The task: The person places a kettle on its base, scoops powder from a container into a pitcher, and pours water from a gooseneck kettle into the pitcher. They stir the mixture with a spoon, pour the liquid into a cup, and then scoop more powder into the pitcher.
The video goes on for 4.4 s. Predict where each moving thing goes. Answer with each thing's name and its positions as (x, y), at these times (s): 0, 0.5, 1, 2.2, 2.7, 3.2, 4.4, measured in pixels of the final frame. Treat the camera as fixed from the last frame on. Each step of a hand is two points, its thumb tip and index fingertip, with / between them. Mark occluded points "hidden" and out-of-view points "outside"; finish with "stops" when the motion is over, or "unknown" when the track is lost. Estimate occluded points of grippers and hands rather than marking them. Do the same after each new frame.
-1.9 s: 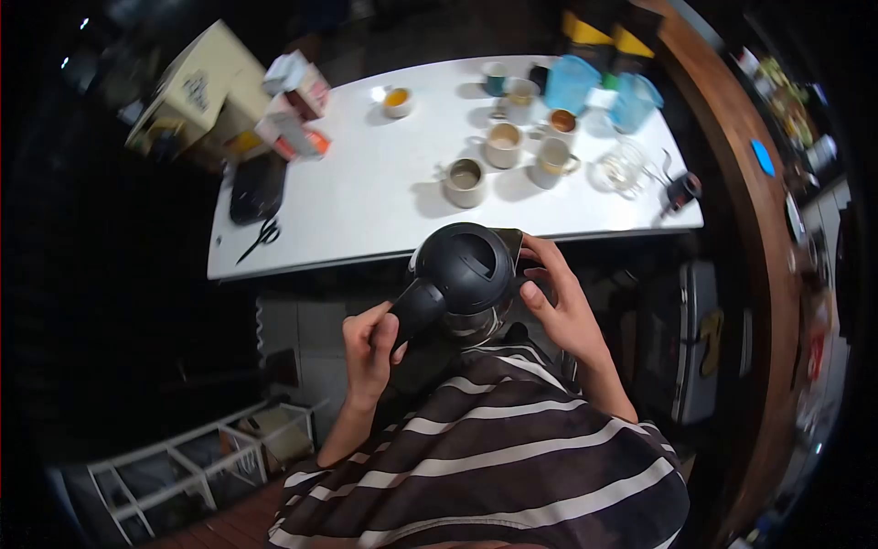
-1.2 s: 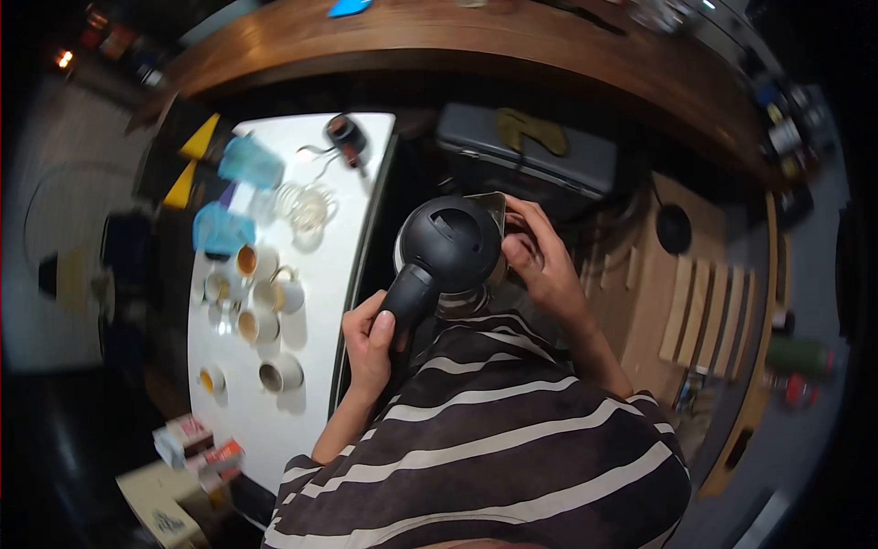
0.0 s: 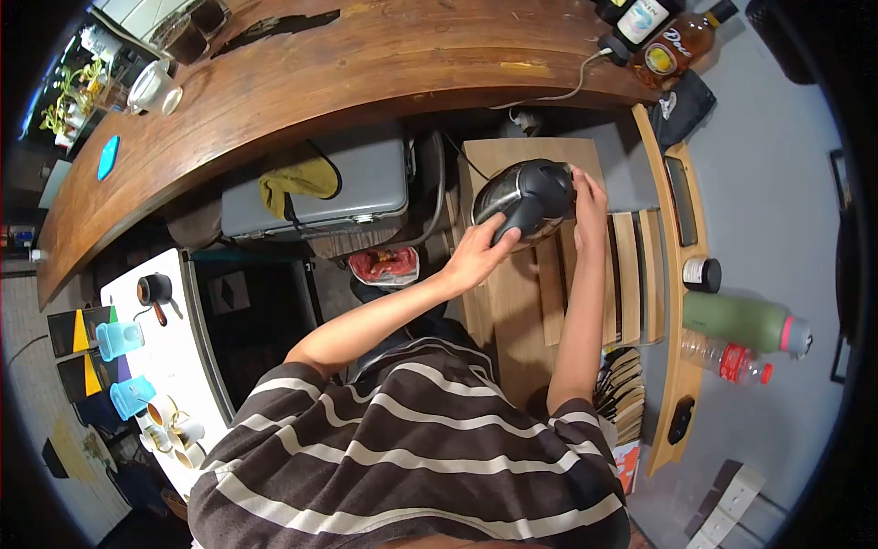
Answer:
steel electric kettle with black lid: (525, 200) (529, 182) (529, 179) (530, 185) (532, 187) (507, 196) hidden
left hand: (515, 227)/(504, 230) (532, 207)/(523, 204) (553, 208)/(544, 210) (465, 234)/(459, 243) (419, 236)/(415, 247) (290, 275)/(285, 280) (200, 454)/(195, 459)
right hand: (578, 167)/(568, 163) (574, 144)/(568, 144) (564, 134)/(559, 135) (535, 230)/(548, 232) (555, 225)/(576, 214) (448, 216)/(450, 222) (158, 404)/(162, 398)

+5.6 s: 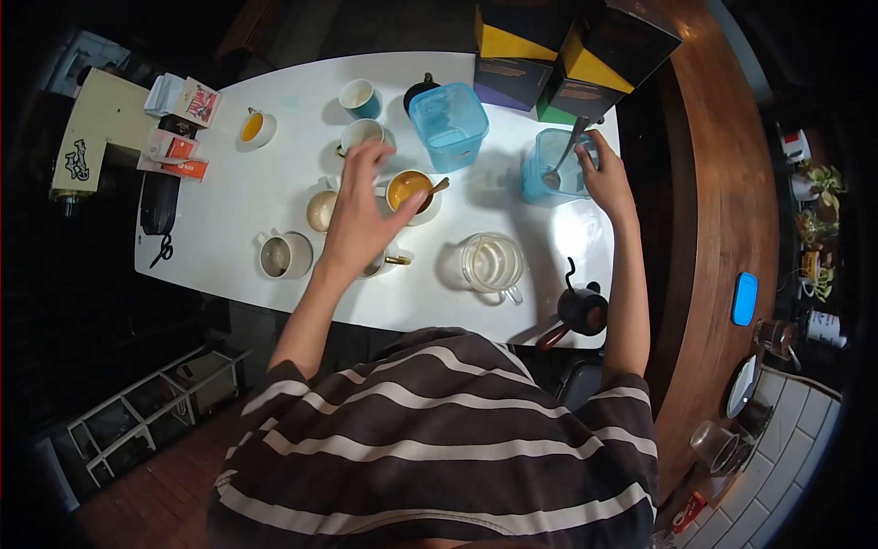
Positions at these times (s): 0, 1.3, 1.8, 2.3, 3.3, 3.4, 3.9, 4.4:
translucent blue plastic container: (557, 167) (477, 226) (477, 212) (469, 211) (470, 223) (471, 225) (468, 223) (463, 215)
long metal spoon: (565, 154) (514, 252) (479, 286) (447, 286) (465, 299) (464, 300) (462, 286) (521, 286)
left hand: (415, 187)/(392, 146) (418, 165)/(487, 177) (384, 166)/(463, 174) (367, 170)/(464, 169) (369, 184)/(464, 175) (370, 188)/(466, 178) (366, 192)/(463, 178) (379, 186)/(443, 170)
right hand: (576, 143)/(581, 133) (504, 250)/(490, 200) (491, 309)/(469, 288) (467, 318)/(446, 301) (467, 313)/(485, 309) (465, 311)/(486, 309) (465, 299)/(475, 294) (547, 303)/(554, 301)

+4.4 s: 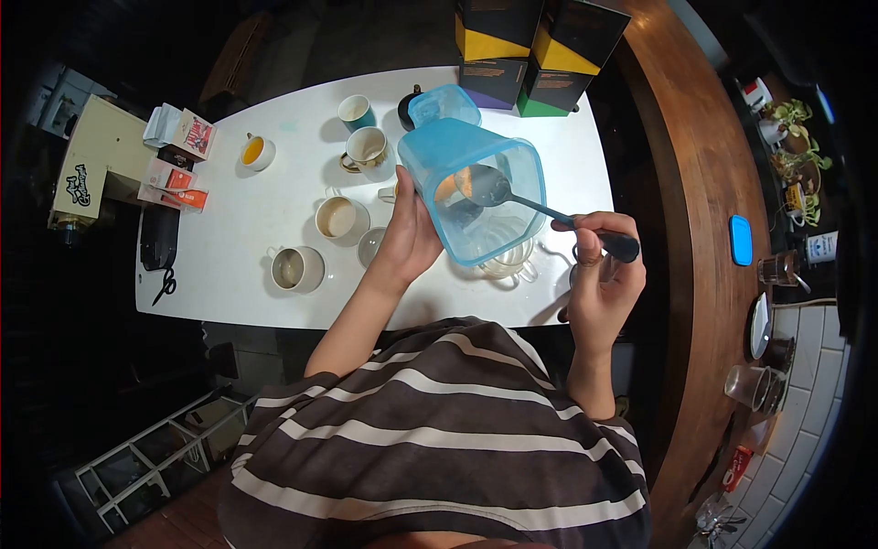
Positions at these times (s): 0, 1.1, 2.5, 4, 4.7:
translucent blue plastic container: (473, 189) (468, 189) (392, 154) (464, 195) (461, 192)
long metal spoon: (546, 210) (499, 206) (584, 209) (491, 218) (471, 222)
left hand: (398, 162)/(451, 149) (391, 162)/(450, 151) (327, 150)/(364, 129) (390, 162)/(446, 155) (387, 155)/(454, 156)
right hand: (570, 226)/(576, 225) (501, 227)/(511, 212) (649, 218)/(633, 220) (486, 241)/(508, 224) (486, 255)/(485, 238)

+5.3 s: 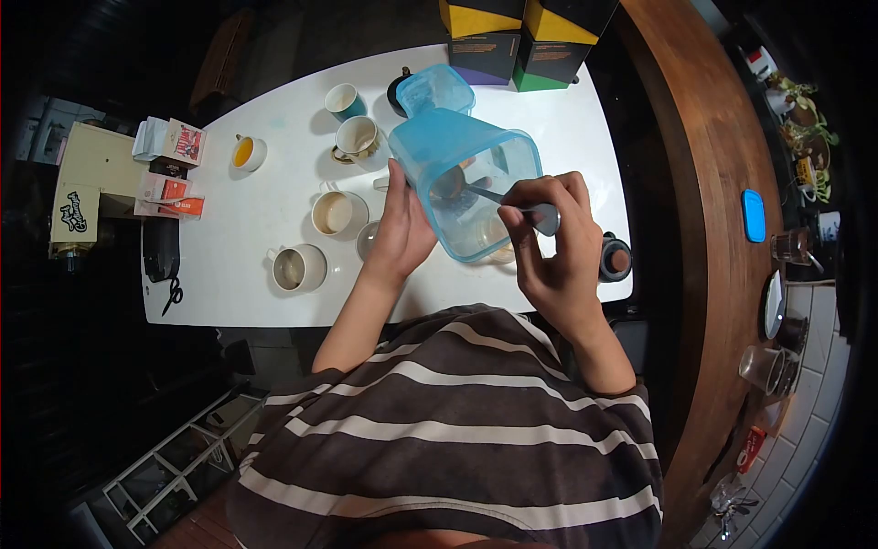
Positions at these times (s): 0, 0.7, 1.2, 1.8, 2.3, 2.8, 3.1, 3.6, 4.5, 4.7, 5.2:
translucent blue plastic container: (464, 181) (458, 173) (409, 151) (445, 174) (476, 195) (487, 201) (508, 199) (578, 125) (549, 134) stops
long metal spoon: (492, 196) (533, 185) (589, 181) (551, 246) (541, 214) (531, 194) (546, 191) (614, 130) (554, 112) stops
clear glass pitcher: (497, 248) (497, 248) (497, 248) (497, 248) (497, 248) (497, 248) (497, 248) (497, 248) (509, 229) (512, 224) (530, 225)
left hand: (388, 154)/(445, 139) (381, 154)/(434, 137) (338, 149)/(376, 127) unknown
right hand: (503, 213)/(510, 197) (590, 178)/(580, 178) (670, 183)/(651, 182) (567, 270)/(560, 260) (564, 219)/(571, 214) (551, 187)/(557, 159) (559, 174)/(556, 173) (619, 108)/(624, 109) (584, 117)/(599, 130) (632, 183)/(640, 215) (611, 277)/(572, 277)

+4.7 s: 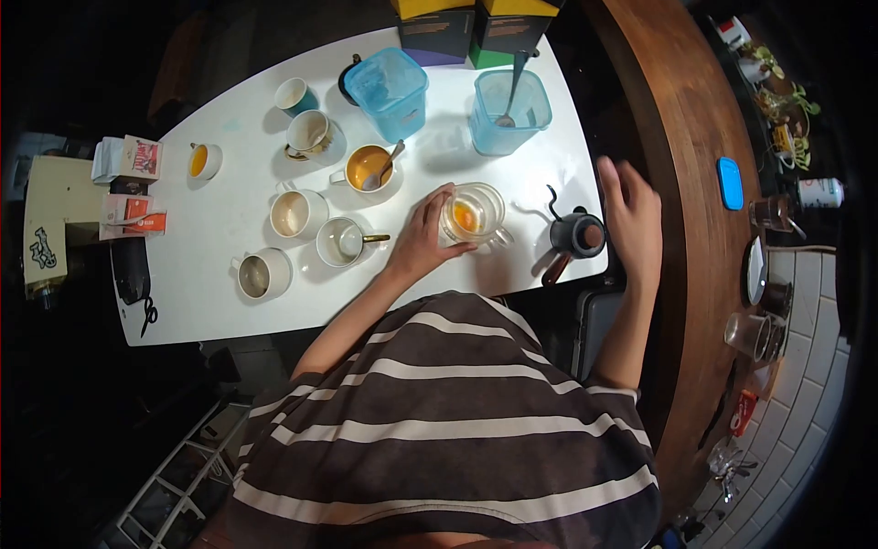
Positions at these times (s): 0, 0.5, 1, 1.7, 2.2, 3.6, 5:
black gooseneck kettle: (578, 235) (578, 235) (586, 236) (590, 213) (587, 203) (592, 199) (591, 197)
right hand: (602, 158)/(612, 191) (585, 255)/(544, 256) (604, 247)/(571, 275) (607, 234)/(585, 273) (596, 225)/(583, 269) stops

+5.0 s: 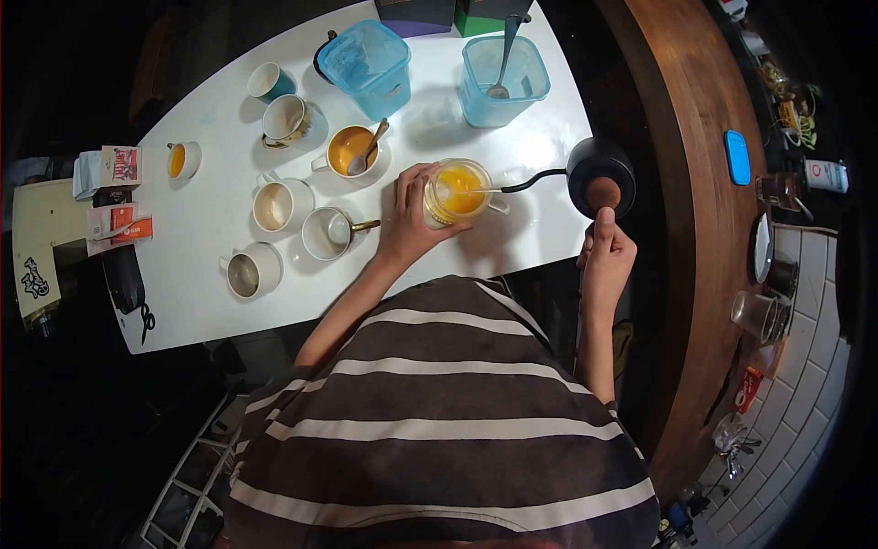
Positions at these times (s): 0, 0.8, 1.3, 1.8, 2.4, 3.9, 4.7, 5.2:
clear glass pitcher: (458, 192) (461, 194) (463, 205) (471, 209) (472, 203) (466, 202) (465, 201) (453, 199)
black gooseneck kettle: (601, 180) (603, 178) (602, 180) (608, 183) (610, 185) (607, 182) (576, 184) (567, 173)
right hand: (604, 203)/(593, 249) (605, 206)/(596, 248) (601, 209)/(592, 248) (603, 210)/(605, 258) (605, 212)/(605, 256) (597, 207)/(615, 256) (605, 191)/(588, 234) (593, 176)/(577, 215)

